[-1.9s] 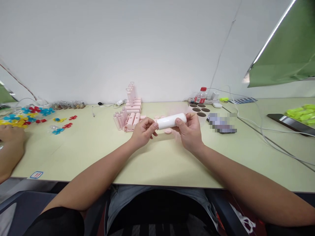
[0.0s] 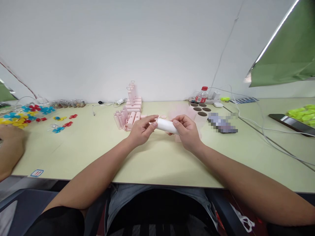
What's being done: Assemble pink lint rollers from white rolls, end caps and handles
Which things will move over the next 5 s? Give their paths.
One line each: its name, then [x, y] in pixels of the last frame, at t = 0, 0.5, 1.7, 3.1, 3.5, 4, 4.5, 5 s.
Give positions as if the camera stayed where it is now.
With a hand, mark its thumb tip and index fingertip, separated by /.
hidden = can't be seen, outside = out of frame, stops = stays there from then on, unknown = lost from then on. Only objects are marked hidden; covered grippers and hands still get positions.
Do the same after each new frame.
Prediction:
white lint roll: [168, 126] [170, 123] [170, 138] [165, 127] [163, 129] [163, 128] [165, 128] [173, 119]
round pink end cap: [157, 122] [159, 118] [170, 150] [166, 130] [164, 132] [165, 131] [166, 130] hidden
pink roller holder frame: hidden hidden hidden hidden [139, 118] [139, 114] [139, 106] [159, 111]
left hand: [171, 124]/[173, 118] [174, 126]/[164, 104] [184, 155]/[188, 121] [157, 125]/[154, 117] [159, 123]/[154, 123] [152, 118]/[152, 115] [153, 114]/[151, 108] [169, 120]/[167, 111]
right hand: [188, 120]/[189, 122] [190, 117]/[192, 120] [185, 121]/[186, 119] [181, 132]/[180, 123] [179, 135]/[179, 123] [181, 134]/[179, 123] [182, 132]/[179, 123] [202, 111]/[180, 117]

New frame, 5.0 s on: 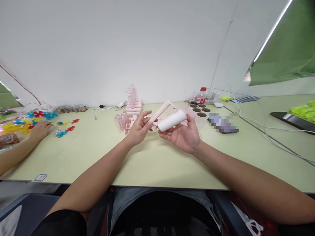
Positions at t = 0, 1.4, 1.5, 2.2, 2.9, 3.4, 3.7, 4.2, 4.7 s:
white lint roll: [172, 121] [164, 137] [164, 138] [164, 141] [164, 138] [164, 139] [164, 138] [164, 137] [161, 138]
pink roller holder frame: [158, 113] [158, 129] [159, 131] [161, 133] [161, 131] [158, 132] [157, 133] [156, 132] [154, 132]
left hand: [169, 122]/[167, 113] [177, 137]/[175, 117] [177, 139]/[177, 121] [175, 140]/[182, 126] [176, 132]/[180, 127] [178, 130]/[172, 132] [179, 131]/[170, 133] [179, 130]/[170, 133] [175, 129]/[169, 133]
right hand: [201, 112]/[180, 119] [184, 129]/[173, 130] [184, 130]/[172, 131] [177, 145]/[169, 139] [175, 138]/[174, 139] [174, 138]/[170, 137] [174, 140]/[173, 139] [176, 140]/[173, 138] [172, 140]/[171, 139]

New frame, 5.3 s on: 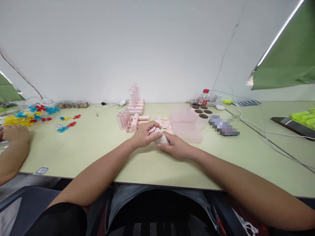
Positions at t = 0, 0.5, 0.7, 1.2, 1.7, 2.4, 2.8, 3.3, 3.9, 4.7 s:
white lint roll: [163, 140] [163, 140] [163, 140] [163, 140] [163, 139] [163, 139] [164, 140] [164, 140] [170, 129] [151, 132]
pink roller holder frame: [155, 131] [155, 131] [155, 131] [155, 131] [155, 131] [156, 131] [156, 132] [156, 131] [164, 130] [158, 131]
left hand: [177, 134]/[175, 130] [177, 134]/[175, 130] [177, 134]/[175, 131] [177, 133]/[175, 130] [177, 134]/[175, 131] [176, 135]/[175, 131] [178, 137]/[176, 131] [177, 135]/[176, 131] [177, 128]/[174, 116] [172, 123]/[168, 115]
right hand: [173, 145]/[174, 142] [173, 145]/[173, 142] [173, 145]/[173, 142] [173, 145]/[173, 142] [173, 145]/[173, 142] [173, 146]/[172, 141] [172, 145]/[174, 143] [172, 145]/[172, 140] [183, 125]/[178, 136] [177, 133]/[176, 150]

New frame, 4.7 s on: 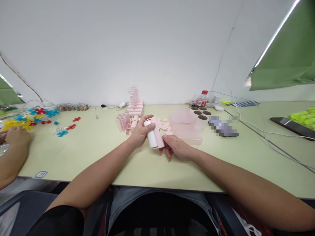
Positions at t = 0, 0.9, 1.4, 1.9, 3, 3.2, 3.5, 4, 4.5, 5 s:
white lint roll: [151, 134] [159, 146] stops
pink roller holder frame: [158, 133] [160, 154] [160, 154] [160, 154] [163, 152] stops
translucent pink handle tube: hidden hidden hidden [119, 122] [148, 120] [162, 130] [165, 133] [165, 136] [164, 135] [172, 140]
pink handle cap with hanging loop: hidden hidden hidden hidden hidden hidden hidden hidden [118, 122] [131, 109]
left hand: [172, 125]/[168, 117] [170, 130]/[171, 127] [131, 114]/[130, 116] [133, 116]/[131, 119] [153, 111]/[149, 115] [173, 123]/[166, 128] [121, 97]/[122, 102] [138, 121]/[136, 121] [134, 120]/[132, 118] [149, 111]/[147, 106]
right hand: [176, 135]/[176, 152] [173, 152]/[172, 152] [174, 148]/[173, 148] [174, 148]/[173, 149] [176, 140]/[172, 132] [180, 135]/[177, 128] [180, 135]/[179, 130] [178, 139]/[177, 133] [178, 139]/[179, 133] [186, 129]/[182, 135]

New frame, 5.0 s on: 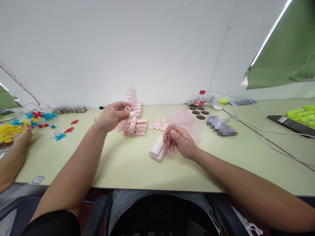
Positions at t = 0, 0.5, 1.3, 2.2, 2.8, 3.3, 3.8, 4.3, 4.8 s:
translucent pink handle tube: [171, 142] [164, 142] [164, 142] [164, 142] [164, 139] [163, 140] [164, 141] [166, 125] [175, 130]
pink handle cap with hanging loop: [129, 111] [155, 137] [157, 140] [158, 139] [158, 137] [158, 137] [159, 138] [151, 125] hidden
left hand: [147, 113]/[146, 108] [173, 139]/[172, 140] [172, 141]/[164, 146] [176, 141]/[166, 148] [174, 134]/[164, 144] [177, 137]/[165, 146] [178, 137]/[166, 146] [166, 122]/[165, 134] [179, 154]/[173, 137]
right hand: [185, 130]/[181, 136] [174, 148]/[176, 149] [174, 148]/[177, 149] [175, 148]/[176, 147] [174, 145]/[175, 144] [174, 146]/[174, 142] [174, 146]/[176, 145] [186, 127]/[182, 124] [186, 132]/[190, 136]

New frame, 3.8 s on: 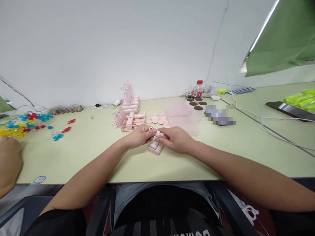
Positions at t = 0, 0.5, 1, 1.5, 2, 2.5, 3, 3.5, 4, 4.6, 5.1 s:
white lint roll: [155, 144] [155, 144] [157, 138] [147, 121] [145, 121] [147, 121] [149, 122] [150, 123] [151, 124] [151, 124] [146, 129]
pink roller holder frame: [159, 148] [159, 148] [162, 143] [151, 124] [149, 124] [151, 127] [153, 127] [155, 127] [156, 127] [157, 127] [151, 132]
translucent pink handle tube: [162, 135] [163, 120] [172, 124] [165, 124] [159, 129] [158, 131] [159, 134] [159, 134] stops
pink handle cap with hanging loop: [156, 132] [147, 120] hidden hidden hidden hidden hidden [180, 156] [181, 157] [180, 155] [178, 156]
left hand: [175, 130]/[164, 140] [163, 116]/[162, 128] [177, 148]/[171, 131] [166, 123]/[167, 120] [164, 122]/[166, 118] [167, 126]/[167, 117] [168, 129]/[169, 121] [168, 130]/[168, 121] [170, 130]/[169, 123] [170, 130]/[170, 123] [165, 118]/[163, 113]
right hand: [171, 140]/[174, 138] [182, 119]/[178, 117] [182, 124]/[187, 128] [179, 127]/[180, 130] [173, 137]/[175, 134] [173, 133]/[180, 140] [172, 136]/[180, 142] [173, 137]/[180, 143] [173, 137]/[179, 143] [172, 136]/[180, 141] [170, 138]/[177, 143]

